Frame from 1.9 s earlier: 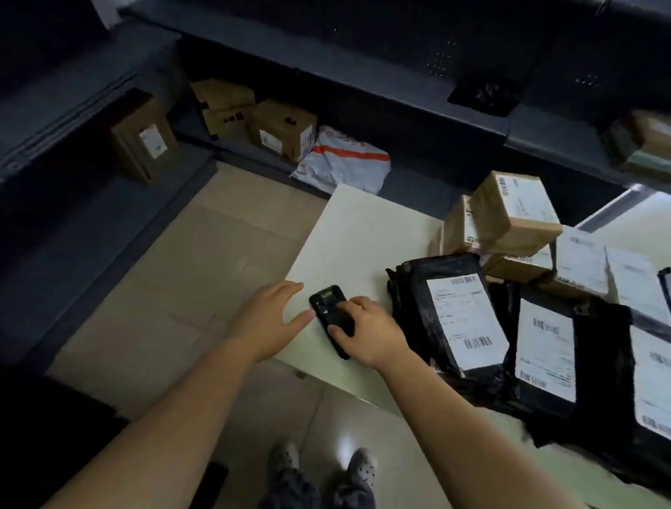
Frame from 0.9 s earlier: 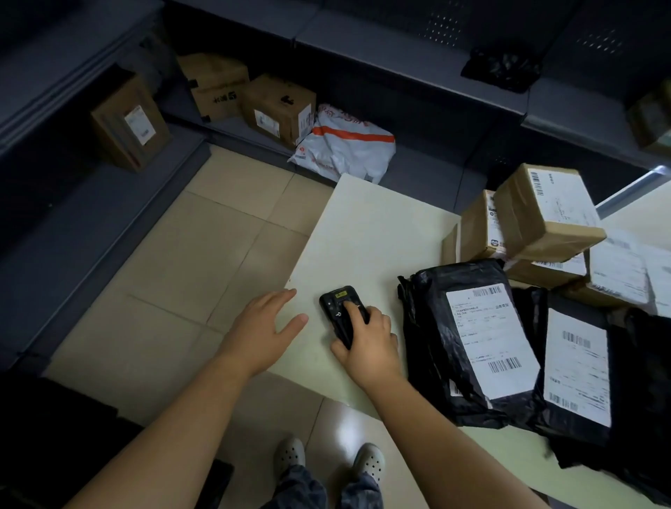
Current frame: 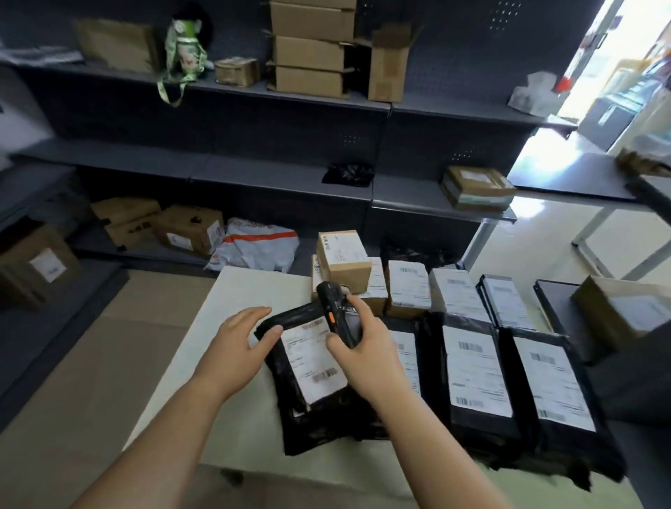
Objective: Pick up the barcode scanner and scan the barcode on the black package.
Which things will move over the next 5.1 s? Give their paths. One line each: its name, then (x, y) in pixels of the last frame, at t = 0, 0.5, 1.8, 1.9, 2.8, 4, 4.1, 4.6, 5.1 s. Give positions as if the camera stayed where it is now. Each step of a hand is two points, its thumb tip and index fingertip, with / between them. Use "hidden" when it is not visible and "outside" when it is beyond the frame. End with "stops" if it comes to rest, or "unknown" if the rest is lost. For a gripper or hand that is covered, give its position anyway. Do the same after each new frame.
black handheld barcode scanner: (339, 313) (404, 319) (425, 326) (431, 315) (473, 295) (468, 304) (505, 311) outside hidden
black package with white label: (309, 360) (313, 360) (293, 342) (296, 313) (311, 231) (329, 245) (354, 249) outside outside
left hand: (278, 327)/(271, 308) (340, 351)/(322, 326) (340, 359)/(312, 330) (344, 335)/(315, 304) (356, 264)/(329, 223) (367, 275)/(341, 235) (392, 278)/(368, 235) outside unknown
right hand: (329, 332)/(347, 290) (401, 344)/(404, 299) (424, 345)/(421, 299) (430, 335)/(427, 285) (475, 320)/(459, 244) (464, 332)/(470, 263) (496, 341)/(513, 274) outside unknown

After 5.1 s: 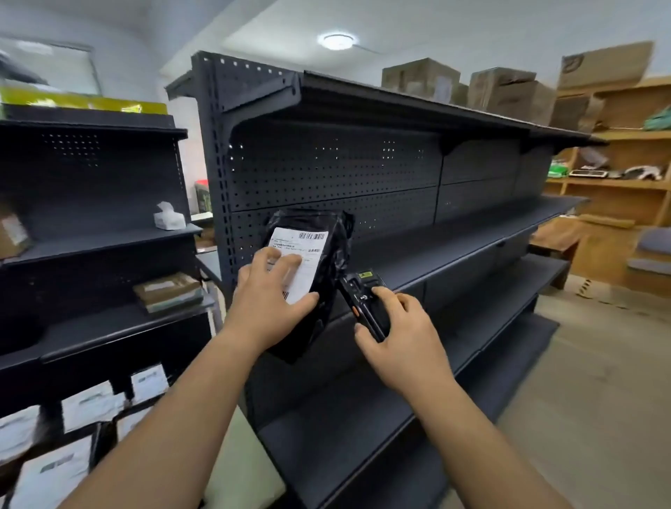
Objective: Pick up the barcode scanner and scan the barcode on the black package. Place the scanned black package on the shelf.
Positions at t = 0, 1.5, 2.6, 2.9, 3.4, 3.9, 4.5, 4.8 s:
black handheld barcode scanner: (365, 303) (370, 246) (367, 272) (301, 322) (111, 453) outside outside outside
left hand: (317, 292)/(299, 257) (338, 267)/(309, 268) (336, 295)/(304, 278) (241, 354)/(197, 334) outside outside outside outside
right hand: (358, 324)/(374, 284) (374, 257)/(367, 237) (373, 288)/(361, 257) (306, 343)/(292, 300) (115, 479)/(105, 424) outside outside outside

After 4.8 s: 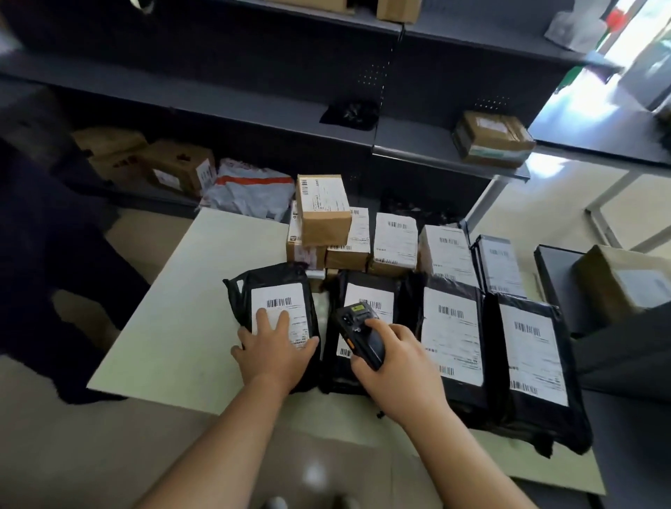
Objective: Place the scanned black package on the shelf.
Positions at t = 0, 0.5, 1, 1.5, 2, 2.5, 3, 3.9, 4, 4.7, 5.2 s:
black handheld barcode scanner: (361, 334) (363, 336) (414, 310) (567, 252) (547, 272) (497, 299) (551, 305) hidden hidden hidden outside
black package with white label: (276, 323) (276, 324) (280, 264) (360, 135) (336, 127) (314, 153) (321, 189) hidden hidden hidden hidden
left hand: (314, 335)/(284, 314) (310, 330)/(283, 317) (317, 298)/(286, 265) (401, 186)/(368, 126) (374, 191)/(343, 129) (348, 207)/(320, 154) (356, 240)/(324, 186) unknown
right hand: (354, 353)/(367, 315) (357, 356)/(366, 319) (410, 336)/(418, 282) (546, 306)/(572, 197) (524, 341)/(541, 225) (492, 359)/(490, 246) (548, 354)/(558, 251) unknown

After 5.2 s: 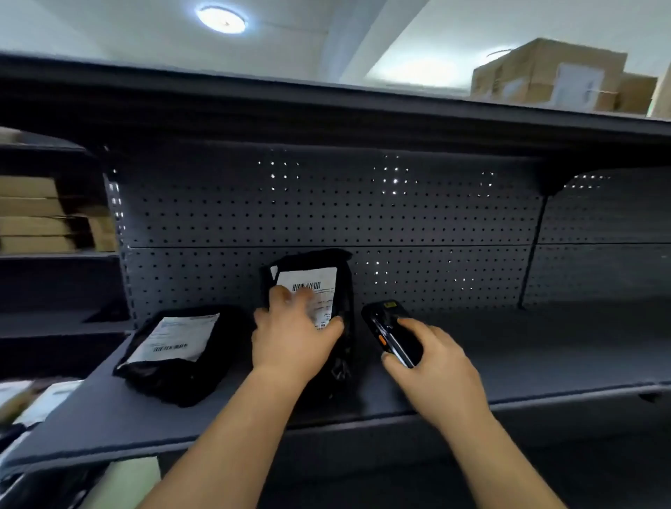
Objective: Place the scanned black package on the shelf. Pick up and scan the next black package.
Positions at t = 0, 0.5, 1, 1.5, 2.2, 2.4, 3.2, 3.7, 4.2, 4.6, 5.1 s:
black handheld barcode scanner: (392, 333) (399, 331) (396, 328) (391, 333) outside outside outside outside outside outside outside
black package with white label: (308, 318) (278, 361) (287, 352) (299, 344) (295, 331) stops
left hand: (338, 316)/(312, 292) (333, 345)/(299, 327) (340, 337)/(306, 319) (335, 325)/(304, 305) outside outside outside outside outside outside outside
right hand: (387, 353)/(396, 316) (398, 351)/(397, 316) (395, 349)/(393, 314) (387, 354)/(390, 316) outside outside outside outside outside outside outside

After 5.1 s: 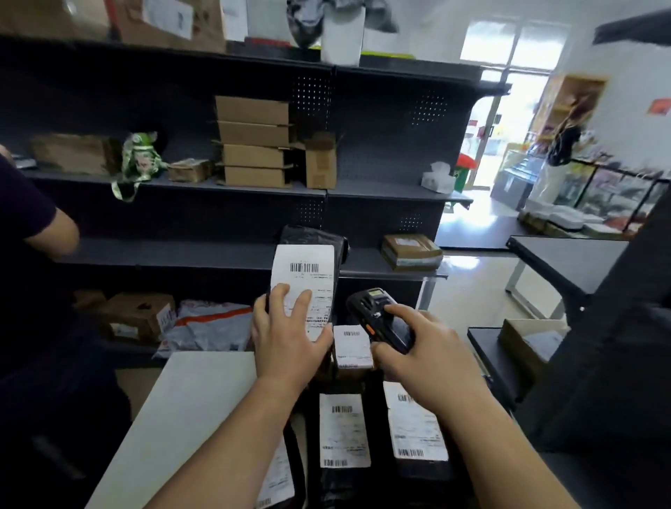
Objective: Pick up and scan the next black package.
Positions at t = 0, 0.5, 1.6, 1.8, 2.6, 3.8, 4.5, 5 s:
black handheld barcode scanner: (381, 319) (357, 311) (495, 403) outside hidden outside outside outside
black package with white label: (306, 294) (281, 264) (335, 301) (461, 357) outside outside outside outside
left hand: (328, 327)/(307, 296) (303, 299)/(280, 270) (374, 363)/(344, 319) (523, 459)/(488, 393) unknown
right hand: (375, 342)/(383, 300) (353, 337)/(357, 285) (479, 443)/(491, 379) outside unknown

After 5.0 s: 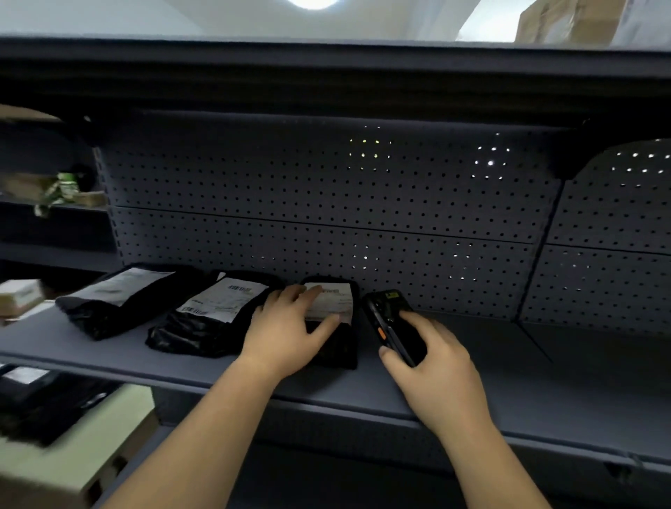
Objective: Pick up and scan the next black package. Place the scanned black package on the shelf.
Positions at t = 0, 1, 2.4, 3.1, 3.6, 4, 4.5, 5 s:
black handheld barcode scanner: (393, 326) outside outside outside outside outside outside outside
left hand: (339, 314)/(320, 285) outside outside outside outside outside outside outside
right hand: (384, 347)/(399, 309) outside outside outside outside outside outside outside

